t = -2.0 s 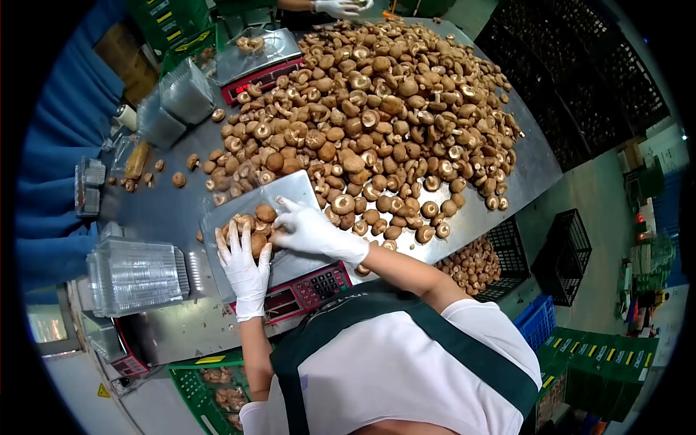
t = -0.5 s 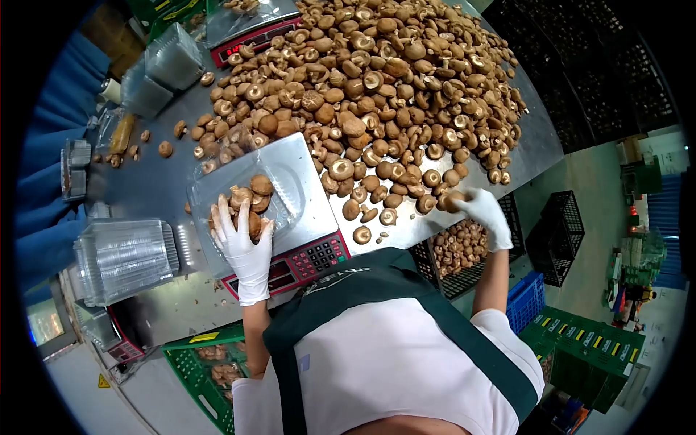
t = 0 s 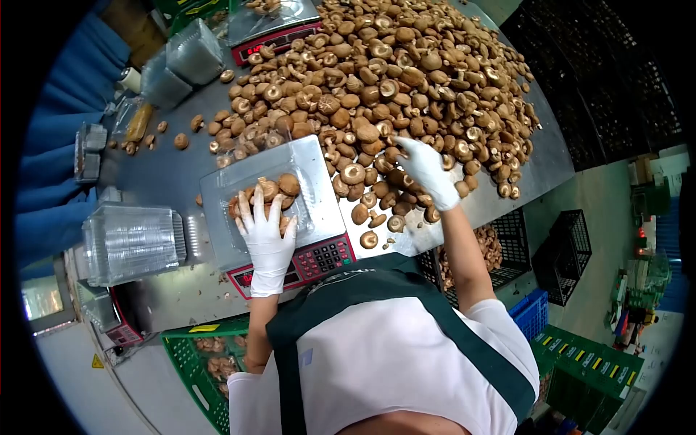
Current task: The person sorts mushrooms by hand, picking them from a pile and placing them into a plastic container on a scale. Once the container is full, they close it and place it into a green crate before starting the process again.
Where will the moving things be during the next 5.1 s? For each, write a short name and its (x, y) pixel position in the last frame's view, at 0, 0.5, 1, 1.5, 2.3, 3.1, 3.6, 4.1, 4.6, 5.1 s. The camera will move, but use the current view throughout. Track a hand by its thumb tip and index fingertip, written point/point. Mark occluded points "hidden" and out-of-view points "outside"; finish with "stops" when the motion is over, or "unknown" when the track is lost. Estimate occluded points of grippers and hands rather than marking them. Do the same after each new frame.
brown mushroom: hidden (367, 150) (297, 200) (349, 198) hidden hidden hidden hidden hidden hidden
brown mushroom: hidden hidden hidden hidden (347, 168) (298, 206) (316, 194) (495, 220) hidden hidden
left hand: (292, 221)/(279, 198) (260, 228)/(248, 211) (234, 240)/(222, 228) (259, 230)/(241, 210) (240, 245)/(218, 229) (225, 248)/(214, 239) (238, 235)/(228, 225) (238, 222)/(229, 209) (234, 225)/(225, 213) (229, 233)/(220, 223)
right hand: (396, 156)/(395, 138) (379, 148)/(367, 146) (307, 212)/(304, 188) (355, 212)/(355, 189) (355, 167)/(357, 159) (308, 200)/(307, 189) (319, 189)/(313, 186) (488, 224)/(489, 221) (429, 141)/(433, 131) (416, 134)/(421, 121)

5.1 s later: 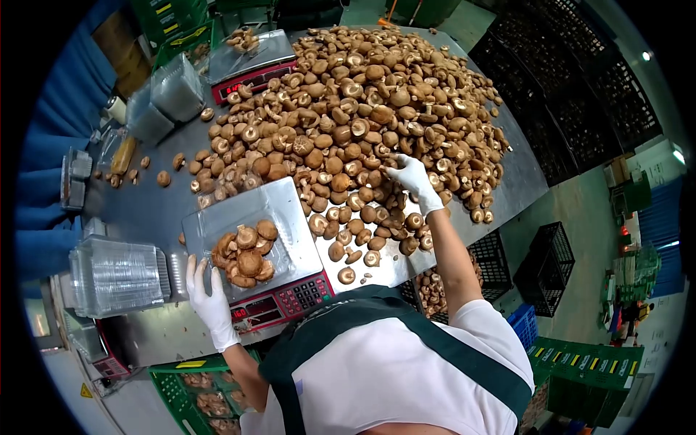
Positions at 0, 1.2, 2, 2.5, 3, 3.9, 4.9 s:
brown mushroom: hidden hidden hidden hidden (340, 148) (383, 119) (308, 208)
small brown mushroom: hidden hidden hidden hidden hidden (383, 145) (308, 237)
right hand: (387, 170)/(392, 157) (347, 196)/(335, 178) (324, 207)/(323, 202) (321, 212)/(325, 198) (333, 153)/(336, 146) (399, 121)/(385, 119) (315, 195)/(291, 210)

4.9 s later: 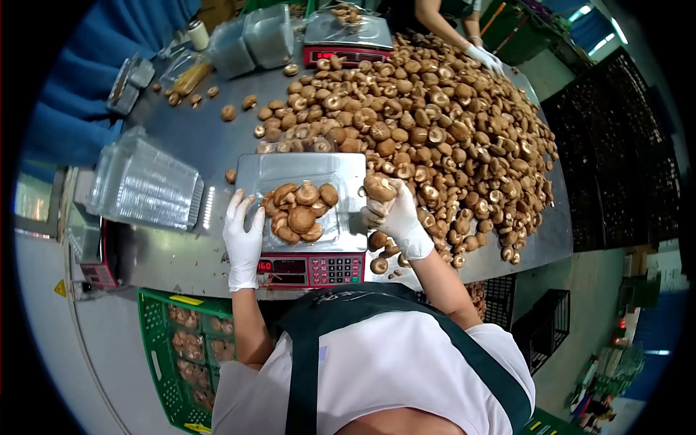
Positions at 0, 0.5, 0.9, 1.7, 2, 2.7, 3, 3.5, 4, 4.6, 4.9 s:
clear plastic clamshell container: (301, 211) (301, 211) (301, 211) (301, 211) (301, 211) (301, 212) (302, 212) (318, 244) (302, 281) (199, 357) (209, 416)
brown mushroom: (380, 188) (384, 190) (383, 191) (332, 215) (330, 217) (330, 218) (330, 218) hidden hidden hidden hidden
small brown mushroom: (372, 214) (373, 214) (372, 215) hidden hidden hidden hidden hidden hidden (275, 321) (290, 320)
left hand: (262, 212)/(252, 198) (308, 219)/(290, 187) (307, 216)/(289, 186) (236, 193)/(218, 178) (239, 171)/(231, 160) (258, 225)/(257, 206) (266, 250)/(260, 239) (280, 261)/(270, 248) (255, 271)/(236, 253) (194, 363)/(195, 351) (203, 420)/(205, 418)
right hand: (391, 178)/(367, 183) (394, 187)/(370, 192) (391, 187)/(365, 195) (350, 233)/(354, 203) (333, 233)/(330, 200) (372, 212)/(370, 203) (347, 233)/(348, 229) (365, 245)/(365, 237) (350, 246)/(347, 246) (279, 327)/(272, 322) (289, 325)/(285, 321)

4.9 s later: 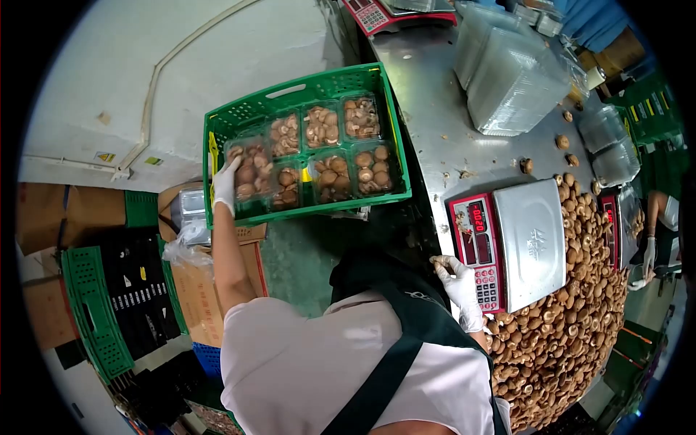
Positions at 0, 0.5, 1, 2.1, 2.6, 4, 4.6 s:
clear plastic clamshell container: (251, 170) (250, 189) hidden hidden hidden hidden hidden
clear plastic clamshell container: hidden hidden hidden (548, 244) (537, 256) stops
small brown mushroom: (440, 265) (432, 266) (458, 293) (481, 363) hidden hidden hidden
left hand: (239, 160)/(237, 161) (292, 160)/(283, 154) (538, 80)/(538, 65) (529, 225)/(535, 232) (527, 343)/(537, 341) (520, 356)/(520, 356) (502, 361)/(506, 363)
right hand: (436, 265)/(436, 259) (427, 266)/(427, 260) (453, 290)/(455, 284) (483, 361)/(481, 358) (498, 384)/(501, 385) (499, 401)/(501, 401) (496, 405)/(500, 404)

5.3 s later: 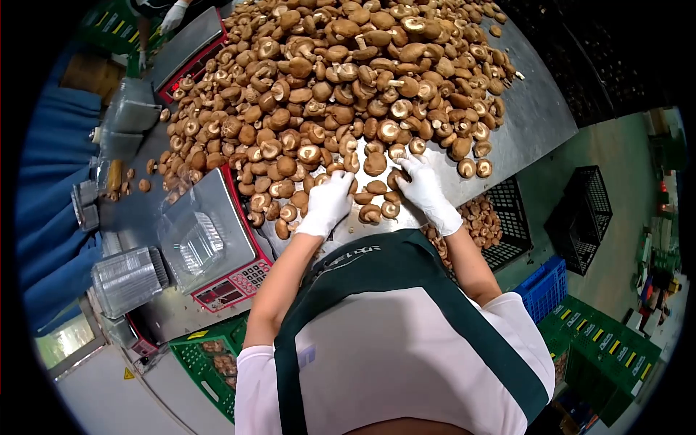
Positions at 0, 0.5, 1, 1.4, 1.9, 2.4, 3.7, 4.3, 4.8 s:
handful of brown mushrooms: hidden (289, 234) (303, 236) (321, 231) (305, 232) (316, 227) (282, 258) (312, 220) (251, 232)
left hand: (345, 192)/(347, 178) (265, 214)/(283, 208) (285, 227)/(296, 211) (294, 209)/(323, 206) (279, 216)/(303, 206) (290, 210)/(315, 190) (254, 246)/(273, 229) (285, 206)/(316, 202) (227, 235)/(236, 217)
right hand: (397, 178)/(396, 162) (335, 183)/(327, 165) (346, 208)/(338, 195) (324, 218)/(307, 193) (319, 177)/(312, 159) (335, 192)/(326, 175) (338, 204)/(326, 191) (325, 208)/(313, 200) (349, 192)/(343, 184)

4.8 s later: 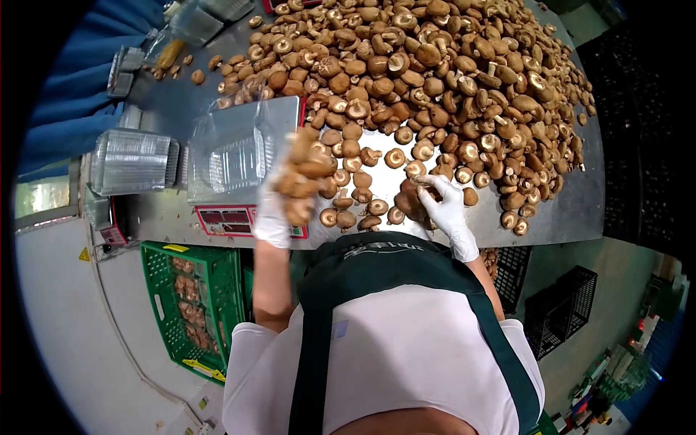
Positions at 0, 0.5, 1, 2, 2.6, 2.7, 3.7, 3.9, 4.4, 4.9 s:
handful of brown mushrooms: (303, 176) (231, 160) stops
cluster of small brown mushrooms: (359, 204) (359, 204) (368, 197) (384, 203) (400, 201) (401, 200) (500, 264) hidden hidden hidden
left hand: (285, 167)/(299, 154) (239, 166)/(231, 150) (363, 203)/(346, 176) (377, 221)/(358, 168) (379, 233)/(381, 173) (382, 232)/(387, 174) (484, 260)/(501, 237) (435, 198)/(434, 186) (418, 213)/(421, 204) (462, 245)/(485, 206)
right hand: (420, 190)/(419, 179) (386, 169)/(384, 158) (388, 199)/(382, 178) (386, 185)/(388, 171) (406, 181)/(418, 153) (408, 184)/(421, 161) (512, 261)/(518, 253) (467, 208)/(476, 194) (485, 219)/(487, 214) (533, 225)/(546, 222)

